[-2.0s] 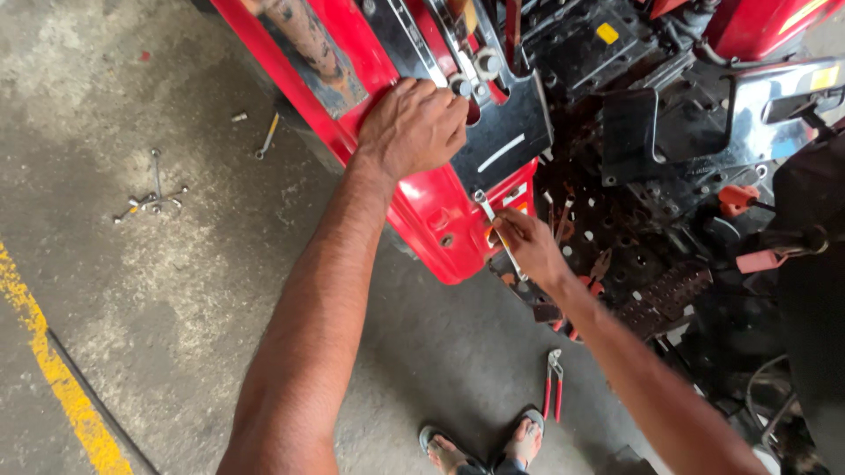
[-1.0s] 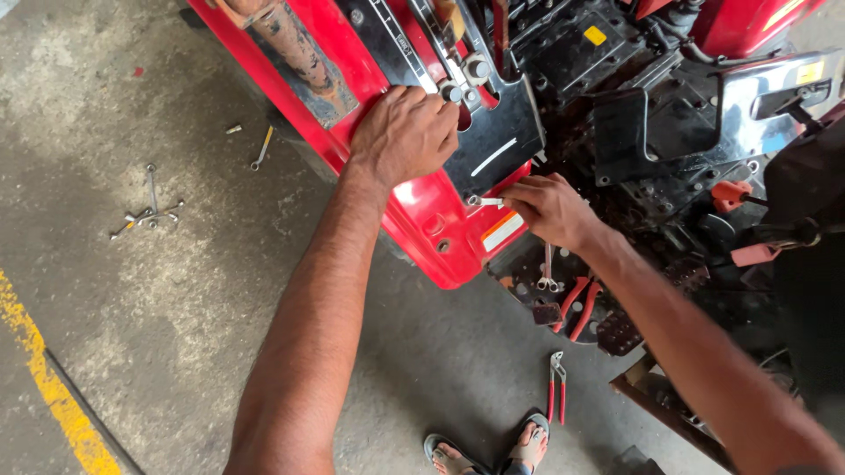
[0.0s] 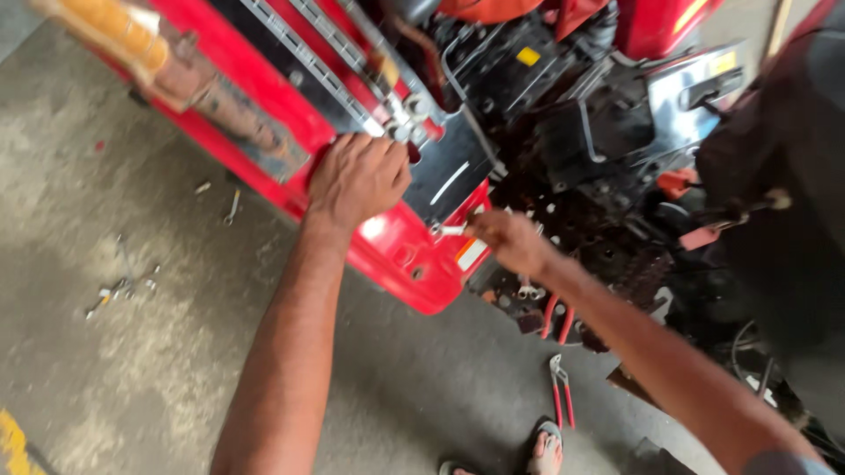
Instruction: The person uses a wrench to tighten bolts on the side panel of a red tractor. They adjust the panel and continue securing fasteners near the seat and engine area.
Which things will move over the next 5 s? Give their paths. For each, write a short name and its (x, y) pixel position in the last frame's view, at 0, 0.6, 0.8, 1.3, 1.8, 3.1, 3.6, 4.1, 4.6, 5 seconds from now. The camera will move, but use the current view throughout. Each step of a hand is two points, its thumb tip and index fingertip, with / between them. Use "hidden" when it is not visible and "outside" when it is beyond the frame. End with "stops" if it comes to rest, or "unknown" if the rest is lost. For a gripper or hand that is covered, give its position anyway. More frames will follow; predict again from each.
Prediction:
silver ring wrench with yellow band: (473, 232) (468, 248) (457, 259) (443, 263) (475, 230) (459, 253) (523, 208) (504, 159) (490, 168) (497, 171)
left hand: (404, 158)/(391, 163) (405, 159)/(393, 158) (405, 160)/(392, 160) (406, 161)/(395, 153) (406, 159)/(398, 149) (406, 158)/(395, 152) (402, 158)/(394, 157) (404, 175)/(382, 186) (405, 175)/(382, 184) (403, 182)/(381, 189)
right hand: (472, 234)/(472, 229) (460, 240)/(469, 245) (455, 248)/(461, 257) (449, 253)/(442, 264) (463, 230)/(469, 230) (459, 236)/(465, 242) (520, 209)/(511, 206) (493, 139)/(481, 154) (475, 146)/(472, 157) (470, 145)/(468, 157)

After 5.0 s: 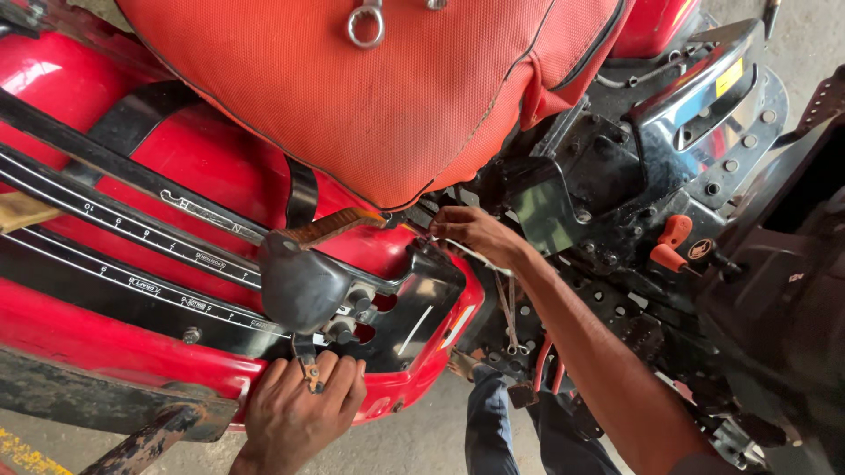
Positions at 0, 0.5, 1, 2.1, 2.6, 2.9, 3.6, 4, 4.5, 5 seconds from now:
silver ring wrench with yellow band: (469, 253) (442, 242) (450, 232) (460, 228) (465, 256) (452, 225) (455, 248) (456, 251) (455, 251) hidden
left hand: (359, 363)/(335, 382) (372, 360)/(353, 377) (421, 234)/(420, 211) (430, 228)/(431, 224) (428, 232)/(432, 235) (425, 232)/(429, 236) (426, 230)/(426, 238) (422, 230)/(427, 238) stops
right hand: (434, 229)/(434, 235) (441, 237)/(437, 233) (440, 250)/(424, 229) (449, 240)/(438, 231) (445, 233)/(437, 227) (443, 240)/(432, 230) (437, 233)/(425, 226) (448, 232)/(430, 229) (444, 232)/(442, 239) (452, 236)/(430, 228)

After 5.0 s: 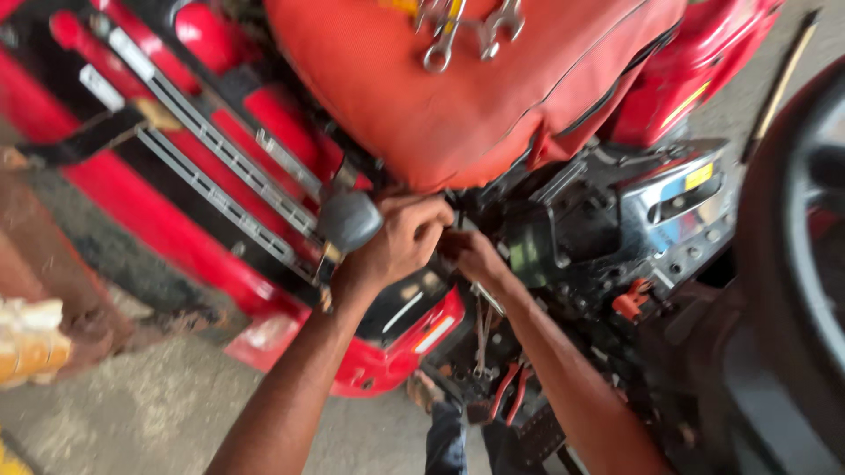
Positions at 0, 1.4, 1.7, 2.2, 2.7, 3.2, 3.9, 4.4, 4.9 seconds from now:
left hand: (439, 213)/(442, 218) (438, 211)/(442, 214) (437, 212)/(442, 215) (437, 214)/(442, 218) (436, 214)/(441, 219) (437, 218)/(433, 226) stops

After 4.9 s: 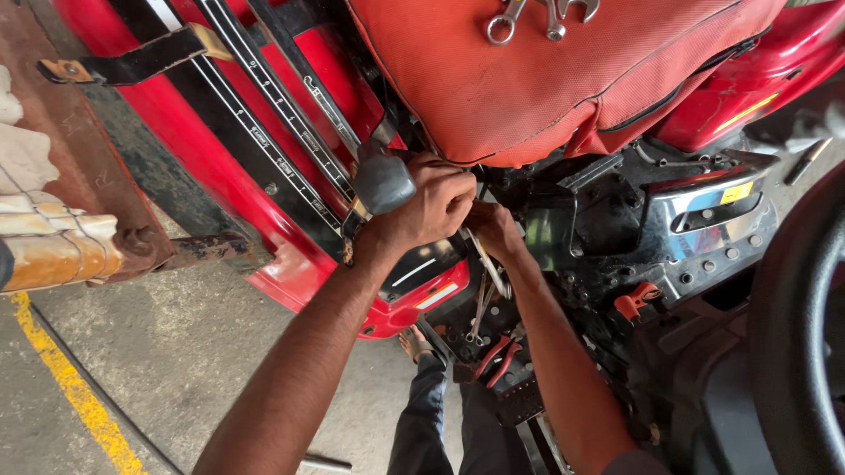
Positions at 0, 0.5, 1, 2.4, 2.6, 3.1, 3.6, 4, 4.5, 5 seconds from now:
silver ring wrench with yellow band: (486, 261) (476, 248) (492, 266) (473, 234) (470, 239) (477, 244) (472, 240) (472, 239) hidden hidden

